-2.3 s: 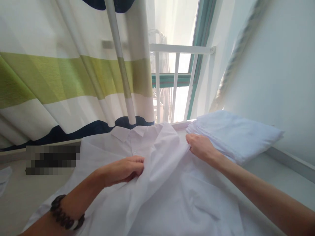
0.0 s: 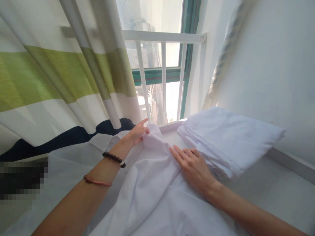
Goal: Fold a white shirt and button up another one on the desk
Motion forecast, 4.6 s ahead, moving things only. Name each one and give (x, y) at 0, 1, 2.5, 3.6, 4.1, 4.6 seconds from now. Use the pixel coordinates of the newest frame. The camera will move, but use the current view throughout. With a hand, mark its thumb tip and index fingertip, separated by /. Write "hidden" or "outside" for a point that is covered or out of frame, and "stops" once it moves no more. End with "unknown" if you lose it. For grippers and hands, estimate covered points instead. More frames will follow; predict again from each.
white button-up shirt: (134, 195) (134, 195) (122, 227) (109, 227) (102, 222) (98, 225)
left hand: (152, 130)/(152, 121) (154, 128)/(152, 128) outside outside/(122, 208) (106, 204)/(112, 198) (100, 195)/(104, 191)
right hand: (182, 159)/(171, 149) (183, 163)/(175, 159) (173, 174)/(161, 171) (133, 167)/(137, 168) (112, 235)/(113, 218) (127, 209)/(113, 216)

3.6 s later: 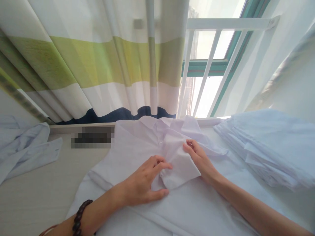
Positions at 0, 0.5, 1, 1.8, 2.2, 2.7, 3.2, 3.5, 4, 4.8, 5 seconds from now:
white button-up shirt: (165, 180) (163, 175) (158, 176) (157, 178) (155, 178) (162, 180) (163, 177) stops
left hand: (165, 193)/(174, 171) (162, 164)/(163, 163) (157, 156)/(157, 155) (158, 175)/(165, 165) (158, 176)/(164, 171) (162, 179)/(160, 179) (157, 174)/(157, 179) (163, 170)/(159, 175) (164, 176)/(164, 178) (166, 178)/(167, 177) (166, 181)/(167, 174)
right hand: (183, 143)/(182, 146) (174, 185)/(173, 174) (178, 173)/(168, 174) (178, 170)/(170, 168) (174, 173)/(167, 170) (163, 200)/(174, 191) (171, 173)/(180, 181) (170, 175)/(171, 180) (171, 176)/(168, 174) (171, 179)/(170, 179) (173, 186)/(175, 181)

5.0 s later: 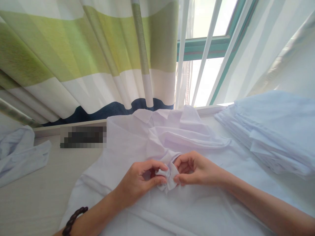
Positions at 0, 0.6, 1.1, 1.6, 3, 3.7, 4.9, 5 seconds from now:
left hand: (166, 180)/(166, 172) (166, 180)/(167, 178) (165, 182)/(163, 182) (166, 186)/(171, 187) (166, 180)/(170, 185) (164, 176)/(166, 175) (164, 177)/(169, 173) (166, 179)/(168, 173)
right hand: (174, 187)/(175, 180) (170, 183)/(176, 185) (171, 185)/(175, 180) (171, 179)/(181, 177) (172, 183)/(173, 176) (170, 183)/(173, 173) (171, 186)/(173, 174) (171, 183)/(173, 175)

